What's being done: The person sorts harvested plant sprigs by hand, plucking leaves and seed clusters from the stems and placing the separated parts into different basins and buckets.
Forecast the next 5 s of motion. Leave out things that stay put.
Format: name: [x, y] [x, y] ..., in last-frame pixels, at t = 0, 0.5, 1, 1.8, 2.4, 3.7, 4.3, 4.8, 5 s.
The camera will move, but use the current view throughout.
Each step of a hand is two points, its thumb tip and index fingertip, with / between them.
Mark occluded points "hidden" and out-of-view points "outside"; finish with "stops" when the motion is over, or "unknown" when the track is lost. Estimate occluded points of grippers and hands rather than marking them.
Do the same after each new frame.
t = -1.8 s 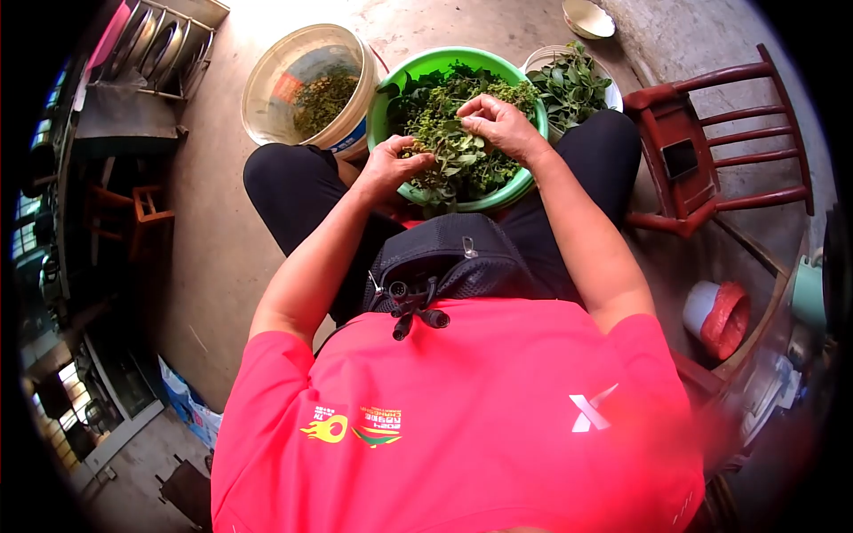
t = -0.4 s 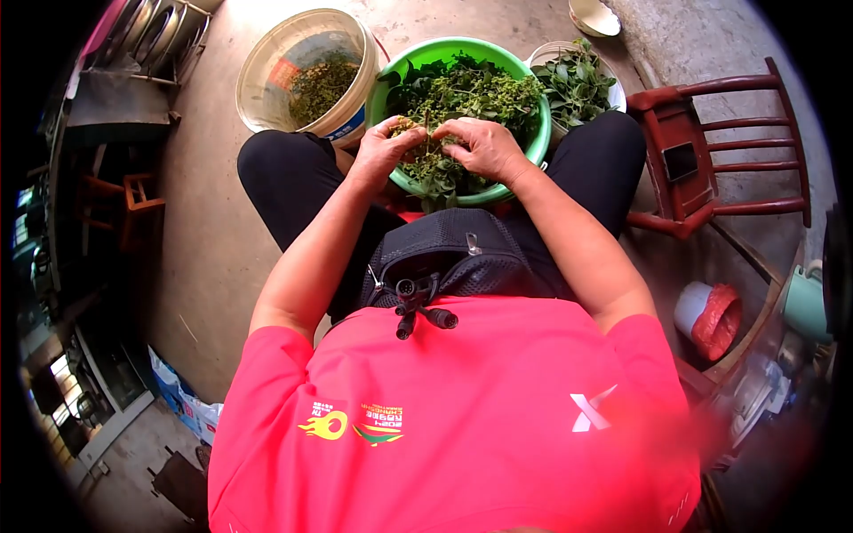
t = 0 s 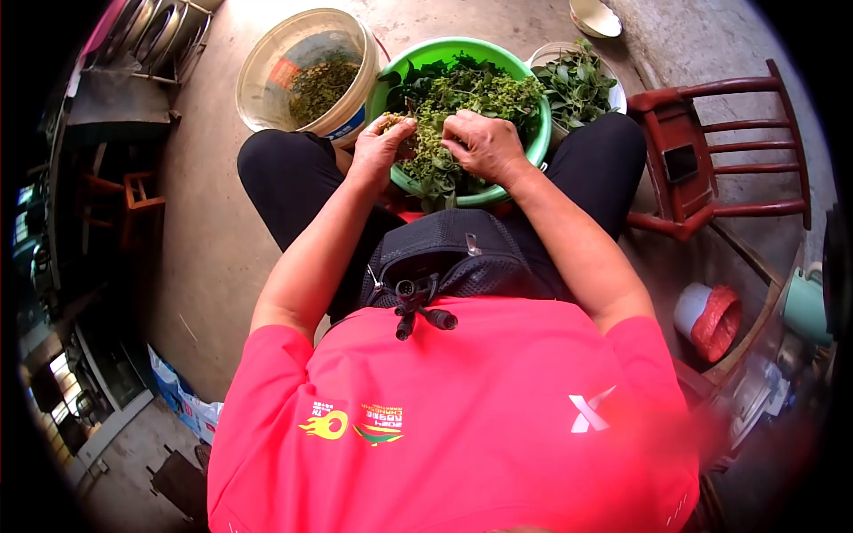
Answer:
bunch of green seed clusters: [393, 124] [393, 121] [403, 119] [367, 92] [291, 81] hidden hidden hidden hidden
leafy sprig: hidden [456, 165] [456, 165] [456, 165] [456, 165] [461, 170] [465, 142] [459, 133] [458, 140]
left hand: [412, 123]/[409, 121] [377, 109]/[396, 110] [377, 108]/[404, 110] [339, 86]/[371, 80] [271, 66]/[262, 81] [423, 185]/[422, 180] [431, 135]/[443, 125] [428, 133]/[431, 133] [432, 132]/[433, 139]
right hand: [446, 144]/[451, 136] [484, 102]/[480, 107] [449, 141]/[448, 125] [459, 117]/[458, 117] [491, 90]/[488, 92] [468, 127]/[470, 128] [464, 120]/[461, 120] [457, 128]/[451, 105] [462, 116]/[466, 116]

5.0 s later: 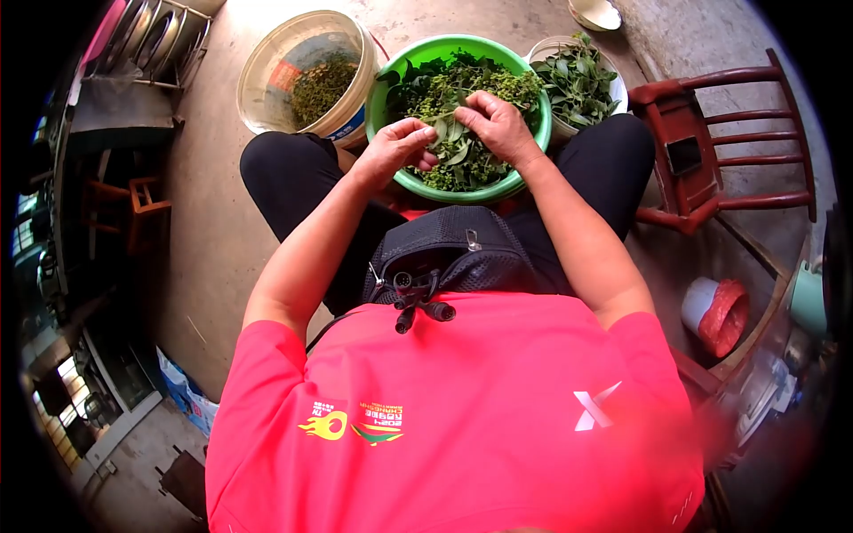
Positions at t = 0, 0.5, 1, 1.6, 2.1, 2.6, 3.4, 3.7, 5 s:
leafy sprig: [452, 137] [462, 138] [470, 135] [593, 52] hidden hidden hidden hidden hidden
small green seed cluster: hidden hidden hidden hidden hidden [409, 142] [390, 100] [403, 117] [391, 113]
left hand: [430, 130]/[432, 137] [416, 121]/[418, 114] [422, 126]/[429, 121] [314, 63]/[319, 59] [427, 137]/[424, 130] [408, 150]/[406, 143] [386, 90]/[396, 83] [403, 103]/[416, 102] [388, 101]/[400, 98]
right hand: [460, 113]/[464, 113] [452, 131]/[454, 127] [460, 121]/[460, 125] [589, 42]/[593, 43] [554, 71]/[555, 63] [540, 80]/[533, 78] [497, 83]/[487, 88] [479, 95]/[463, 83] [467, 114]/[468, 121]

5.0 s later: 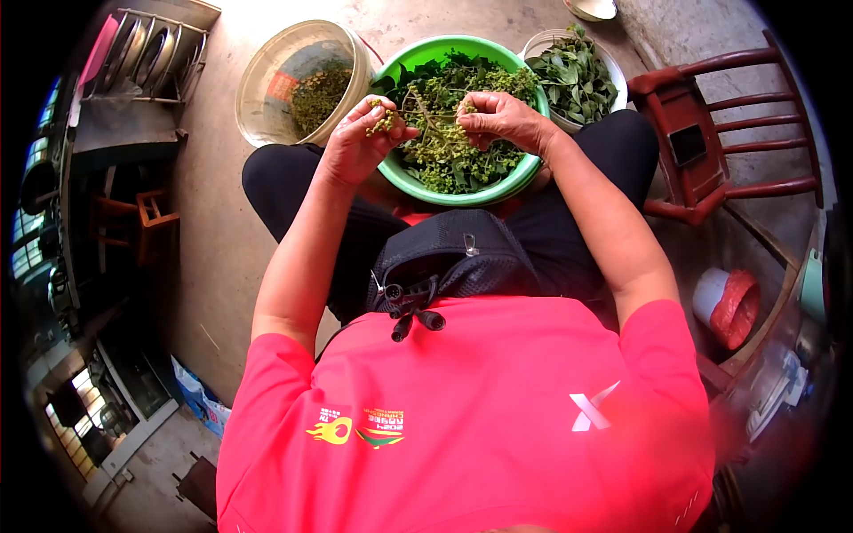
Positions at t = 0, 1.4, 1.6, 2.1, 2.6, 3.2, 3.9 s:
green seed sprig: hidden hidden [514, 83] [462, 97] [454, 111] [440, 129] [449, 129]
small bunch of green leaves: hidden hidden hidden [473, 93] [465, 104] [501, 70] [475, 121]
left hand: [379, 109]/[391, 106] [517, 120]/[538, 96] [507, 104]/[522, 89] [456, 109]/[454, 85] [436, 134]/[436, 104] [424, 146]/[430, 120] [430, 136]/[440, 113]
right hand: [459, 117]/[462, 124] [555, 78]/[555, 90] [561, 81]/[559, 90] [510, 76]/[512, 77] [477, 102]/[480, 99] [517, 71]/[517, 71] [464, 130]/[461, 122]

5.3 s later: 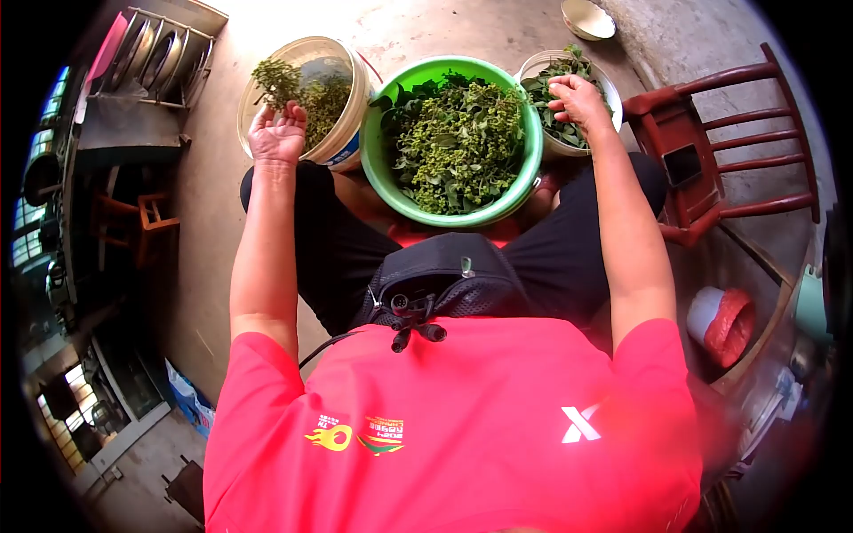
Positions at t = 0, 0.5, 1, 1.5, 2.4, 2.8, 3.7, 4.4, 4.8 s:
bushy green seed sprig: hidden hidden [470, 142] [449, 158] [440, 151] [438, 145] [412, 144] [306, 111] [306, 111]
stem with pale green leaves: hidden hidden hidden hidden hidden [480, 127] [491, 118] [518, 97] [516, 101]
left hand: [267, 106]/[274, 103] [471, 117]/[469, 103] [473, 168]/[474, 167] [437, 129]/[456, 139] [412, 136]/[425, 139] [404, 138]/[421, 140] [378, 132]/[394, 129] [388, 103]/[386, 94] [432, 146]/[430, 134]
right hand: [551, 86]/[549, 84] [506, 133]/[502, 91] [503, 131]/[507, 124] [459, 170]/[457, 160] [464, 141]/[469, 134] [491, 117]/[487, 108] [512, 96]/[505, 99] [542, 84]/[539, 91] [539, 88]/[536, 94]

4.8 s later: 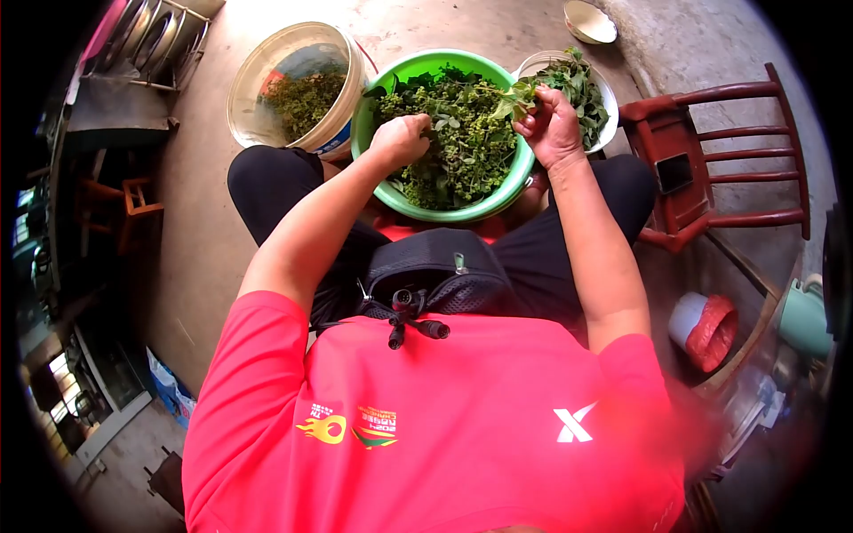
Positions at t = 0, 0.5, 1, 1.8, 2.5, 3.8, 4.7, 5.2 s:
stem with pale green leaves: [516, 100] [473, 127] [466, 132] [550, 77] hidden hidden hidden hidden
small seed sprig with leaves: [437, 128] [414, 134] [445, 143] [361, 104] hidden hidden hidden hidden
branched green seed sprig: hidden hidden hidden hidden hidden [459, 141] [426, 111] [408, 109]
left hand: [425, 140]/[424, 127] [420, 132]/[418, 136] [447, 158]/[439, 155] [331, 94]/[331, 98] [390, 100]/[387, 102] [448, 174]/[463, 142] [412, 134]/[409, 108] [389, 104]/[396, 91]
right hand: [540, 88]/[537, 94] [490, 107]/[490, 112] [458, 116]/[466, 127] [550, 72]/[554, 64] [442, 127]/[443, 119] [556, 97]/[553, 95] [543, 101]/[538, 97] [521, 104]/[515, 97]

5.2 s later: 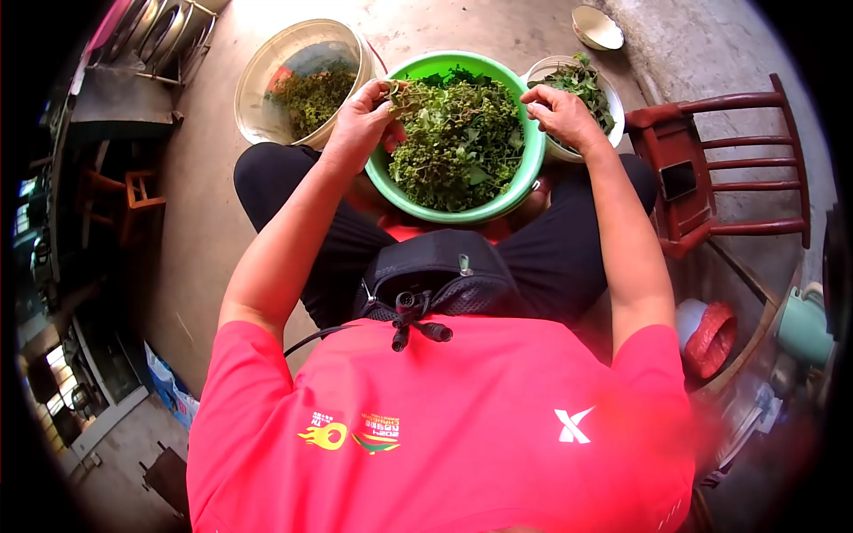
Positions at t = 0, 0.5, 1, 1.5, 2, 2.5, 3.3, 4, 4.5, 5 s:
branched green seed sprig: [418, 109] [449, 127] [452, 127] [454, 130] [453, 138] [451, 133] [441, 135] [410, 124] hidden hidden
left hand: [399, 104]/[407, 91] [451, 133]/[450, 113] [435, 130]/[435, 116] [448, 132]/[445, 130] [446, 132]/[446, 135] [444, 125]/[447, 128] [437, 139]/[433, 134] [409, 93]/[414, 100] [427, 83]/[461, 101] [431, 141]/[432, 127]
right hand: [530, 108]/[524, 101] [465, 131]/[461, 112] [482, 113]/[476, 112] [472, 116]/[469, 102] [461, 135]/[463, 127] [466, 125]/[468, 121] [476, 126]/[469, 125] [480, 121]/[478, 123] [461, 128]/[459, 123] [490, 119]/[484, 119]

